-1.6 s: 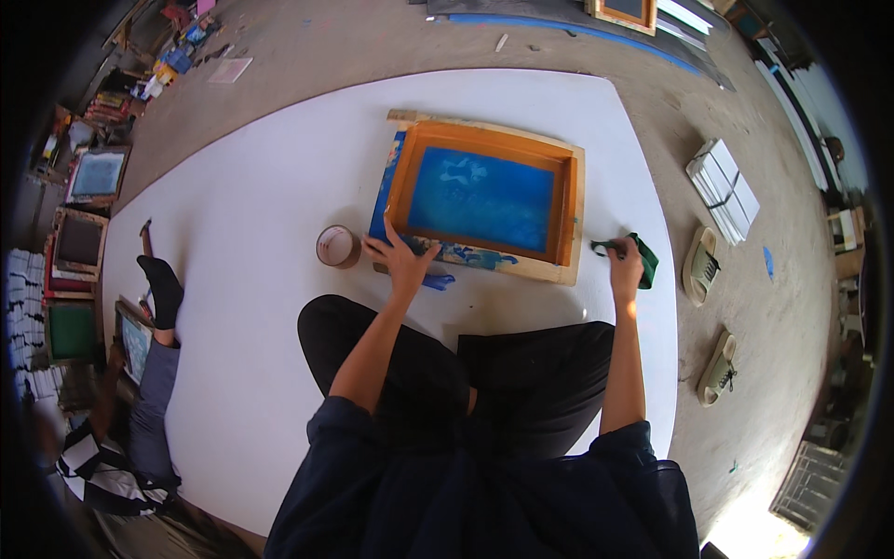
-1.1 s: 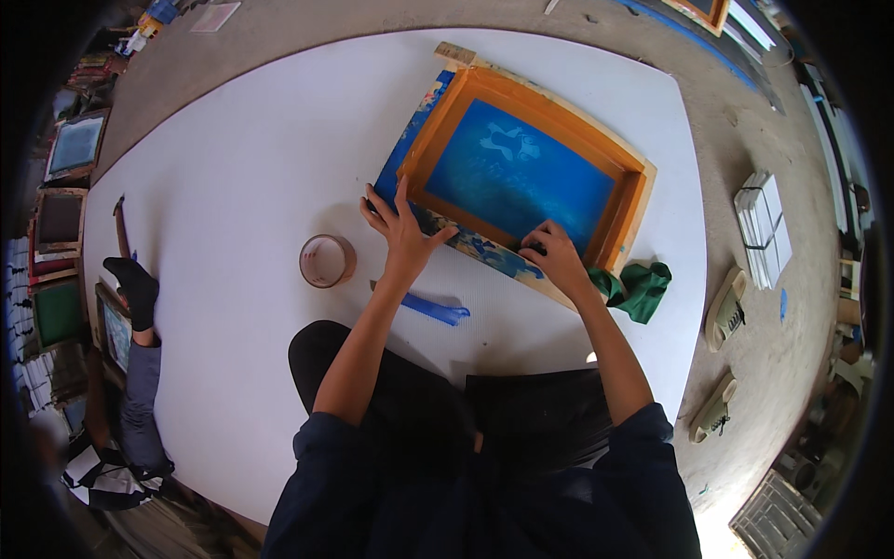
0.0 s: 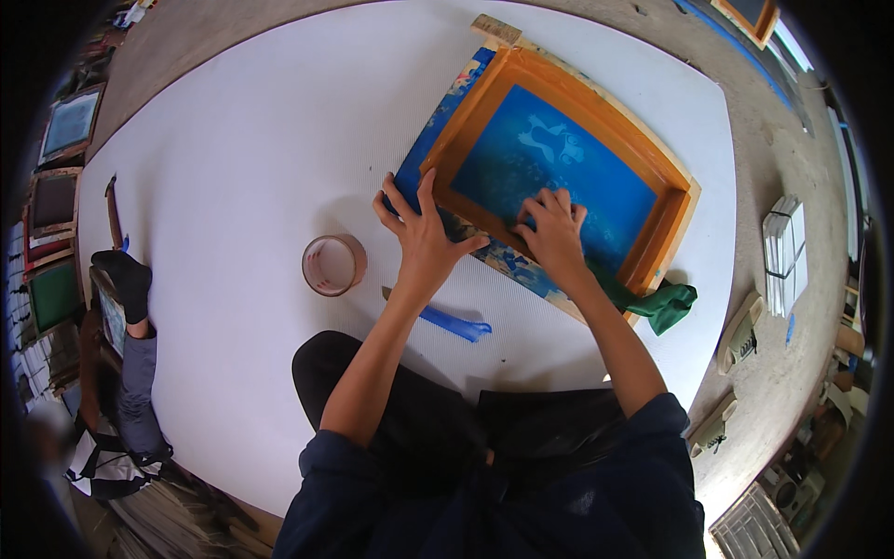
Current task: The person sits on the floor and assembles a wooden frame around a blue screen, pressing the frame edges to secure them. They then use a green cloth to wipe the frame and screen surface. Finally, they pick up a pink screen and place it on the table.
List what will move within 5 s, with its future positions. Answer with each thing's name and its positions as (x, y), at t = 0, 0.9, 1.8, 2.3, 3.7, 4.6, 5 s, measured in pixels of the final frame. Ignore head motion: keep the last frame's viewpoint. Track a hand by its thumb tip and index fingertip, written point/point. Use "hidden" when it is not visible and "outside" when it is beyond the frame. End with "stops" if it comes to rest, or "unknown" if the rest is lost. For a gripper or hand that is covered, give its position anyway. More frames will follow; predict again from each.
green cloth: (654, 303) (656, 302) (631, 288) (620, 283) (630, 272) (640, 267) (640, 269)
wooden frame with blue screen: (548, 182) (546, 177) (541, 174) (543, 170) (586, 193) stops
left hand: (483, 244)/(433, 173) (482, 243)/(432, 175) (441, 219)/(405, 164) (446, 216)/(410, 163) (534, 287)/(534, 253) stops
right hand: (524, 233)/(527, 225) (544, 247)/(552, 243) (490, 220)/(494, 214) (473, 206)/(470, 195) (547, 287)/(559, 270) (587, 300)/(597, 308) (597, 297)/(599, 295)

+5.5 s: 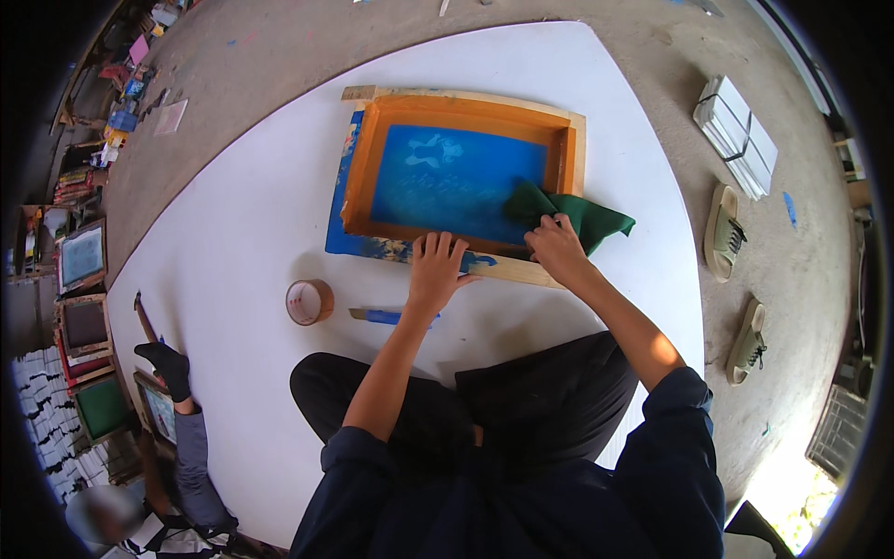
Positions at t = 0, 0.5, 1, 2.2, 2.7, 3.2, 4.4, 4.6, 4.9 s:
green cloth: (574, 217) (581, 213) (572, 219) (565, 214) (578, 207) (588, 203) (622, 245) stops
roll of brown packing tape: (309, 300) (309, 300) (309, 300) (309, 300) (309, 300) (309, 300) (316, 292) (321, 285) (286, 307)
blue utility knife: (390, 317) (390, 317) (390, 317) (390, 317) (390, 317) (390, 317) (379, 309) (380, 313) (380, 356)
left hand: (476, 277)/(461, 246) (478, 281)/(465, 249) (480, 281)/(467, 250) (487, 278)/(476, 247) (417, 288)/(390, 258) (386, 304)/(363, 284) (337, 298)/(335, 284) (335, 299)/(335, 290) (320, 308)/(307, 302)
right hand: (536, 255)/(538, 249) (534, 251)/(539, 245) (501, 245)/(508, 239) (619, 212)/(627, 212) (569, 265)/(569, 254) (545, 219)/(552, 204) (384, 312)/(380, 303) (384, 307)/(380, 300) (380, 323)/(361, 299)

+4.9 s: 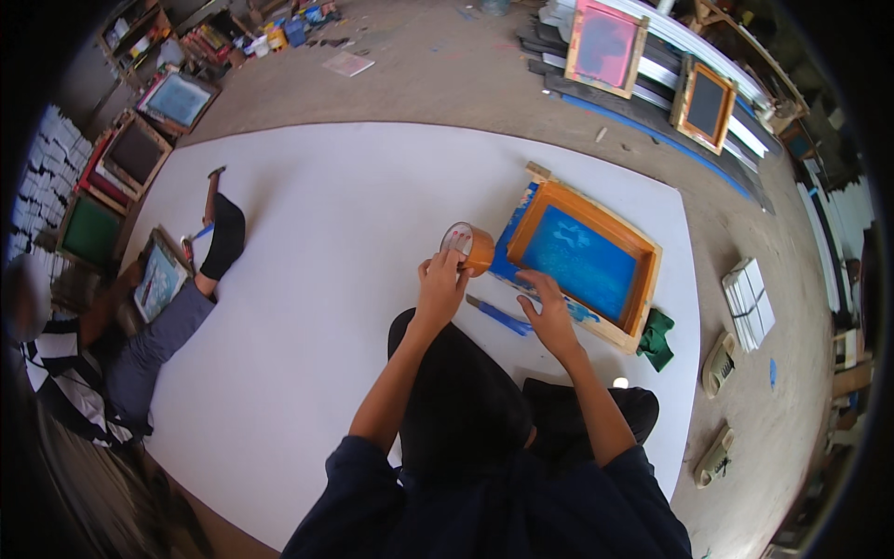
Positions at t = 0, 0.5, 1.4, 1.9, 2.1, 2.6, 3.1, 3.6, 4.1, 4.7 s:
roll of brown packing tape: (468, 249) (651, 304) (634, 323) (647, 328) (658, 312) (637, 328) (783, 357) (632, 323) (634, 397) (563, 325)
left hand: (470, 272)/(464, 261) (611, 334)/(609, 326) (602, 338)/(604, 327) (624, 348)/(615, 328) (638, 329)/(623, 310) (587, 321)/(578, 310) (594, 299)/(593, 299) (585, 270)/(578, 228) (625, 370)/(629, 341) (550, 313)/(532, 302)
right hand: (522, 301)/(523, 276) (639, 336)/(671, 309) (630, 335)/(649, 320) (662, 308)/(665, 303) (692, 310)/(696, 305) (767, 328)/(767, 322) (807, 308)/(810, 302) (770, 237)/(768, 225) (767, 292)/(764, 278) (731, 329)/(732, 323)

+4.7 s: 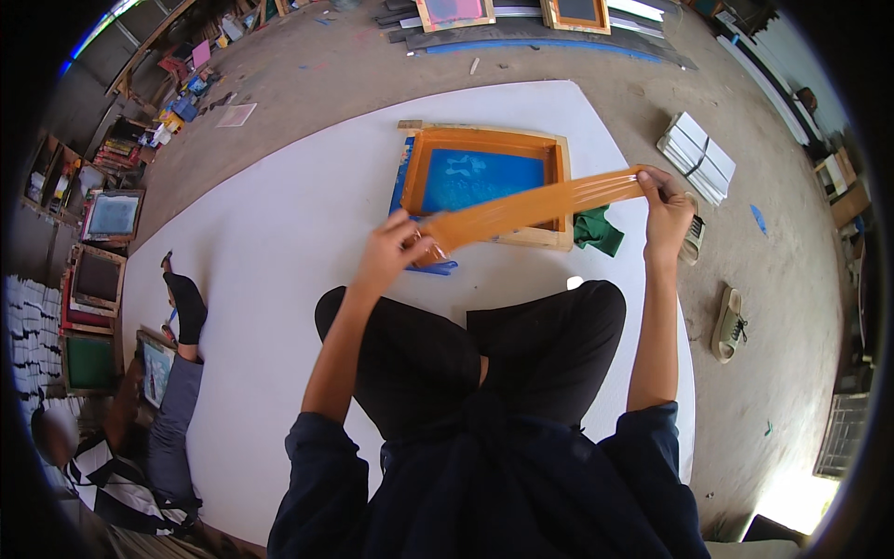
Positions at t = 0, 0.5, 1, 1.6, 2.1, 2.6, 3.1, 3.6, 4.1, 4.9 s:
roll of brown packing tape: (423, 245) (408, 264) (377, 262) (402, 245) (408, 235) (410, 232) (411, 233) (411, 239) (397, 243) (384, 239)
left hand: (431, 242)/(411, 240) (411, 258)/(394, 262) (396, 249)/(377, 241) (424, 234)/(403, 241) (427, 227)/(404, 233) (430, 224)/(409, 232) (430, 223)/(409, 230) (422, 223)/(409, 230) (421, 231)/(396, 232) (415, 245)/(399, 239)
right hand: (640, 173)/(640, 168) (593, 227)/(592, 227) (553, 252)/(552, 251) (585, 230)/(589, 227) (578, 223)/(596, 221) (580, 221)/(593, 215) (578, 223)/(594, 216) (579, 226)/(601, 228) stops

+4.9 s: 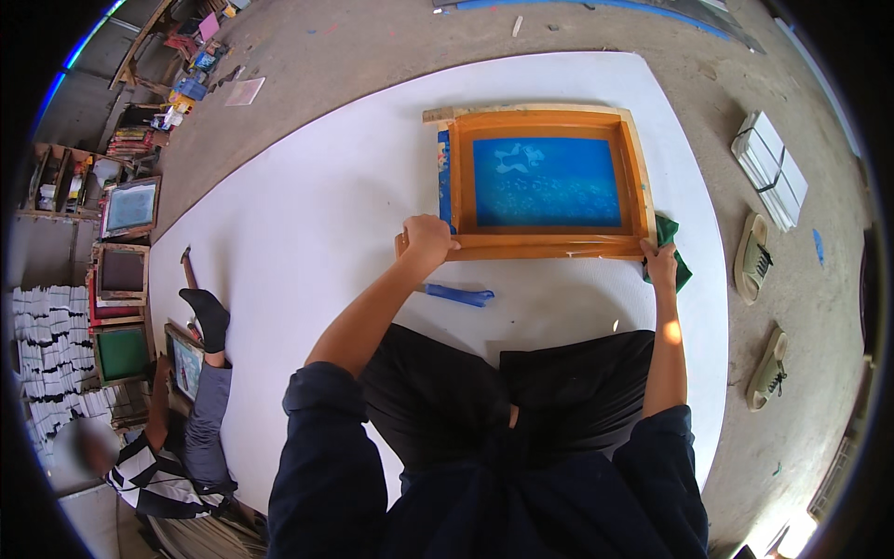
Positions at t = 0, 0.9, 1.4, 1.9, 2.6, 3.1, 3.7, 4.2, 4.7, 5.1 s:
blue utility knife: (454, 293) (454, 293) (450, 289) (489, 298) stops
left hand: (451, 254)/(432, 247) (462, 247)/(437, 244) (458, 249)/(428, 251) (453, 248)/(425, 249) (447, 244)/(414, 243) (454, 245)/(419, 242) (443, 238)/(418, 245) (455, 243)/(431, 237) stops
right hand: (639, 240)/(661, 250) (493, 301)/(502, 284) (476, 309)/(473, 288) (613, 264)/(628, 258) (644, 249)/(659, 250) (637, 247)/(654, 253) (637, 245)/(657, 252) (638, 247)/(657, 254) (645, 247)/(663, 258) (515, 307)/(528, 290)

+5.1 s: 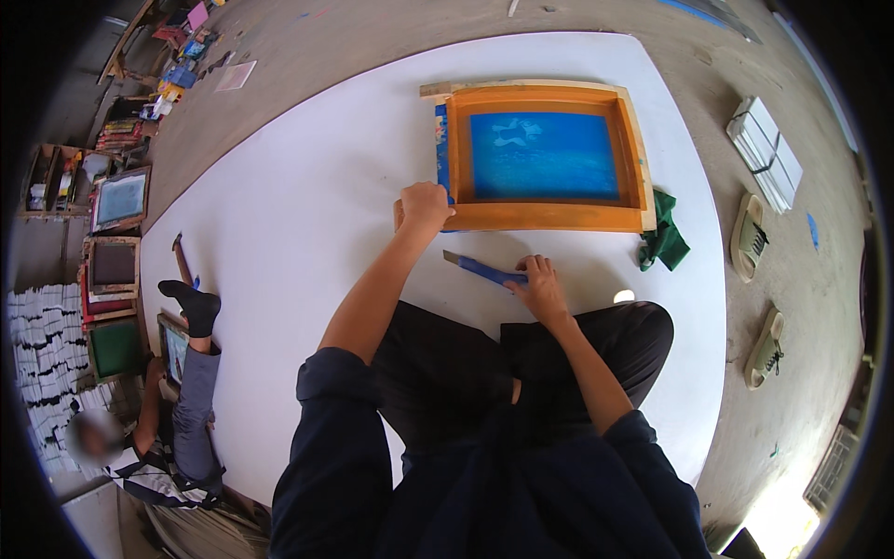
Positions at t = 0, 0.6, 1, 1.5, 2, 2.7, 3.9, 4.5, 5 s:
roll of brown packing tape: (408, 214) (410, 216) (409, 216) (408, 215) (409, 213) (421, 218) (426, 215) (396, 204) (370, 223)
blue utility knife: (486, 270) (493, 249) (463, 233) (460, 236) (458, 247) (468, 270) (459, 236) (453, 247) (427, 242)
left hand: (454, 216)/(432, 210) (455, 216)/(434, 212) (452, 210)/(435, 208) (450, 210)/(434, 207) (450, 209)/(433, 207) (448, 214)/(428, 215) (451, 208)/(430, 212) (396, 204)/(386, 204) (394, 232)/(382, 227)
right hand: (513, 281)/(525, 264) (490, 279)/(504, 273) (460, 261)/(475, 256) (454, 260)/(471, 252) (454, 275)/(468, 267) (474, 297)/(486, 287) (458, 257)/(474, 255) (467, 266)/(474, 258) (455, 267)/(452, 239)

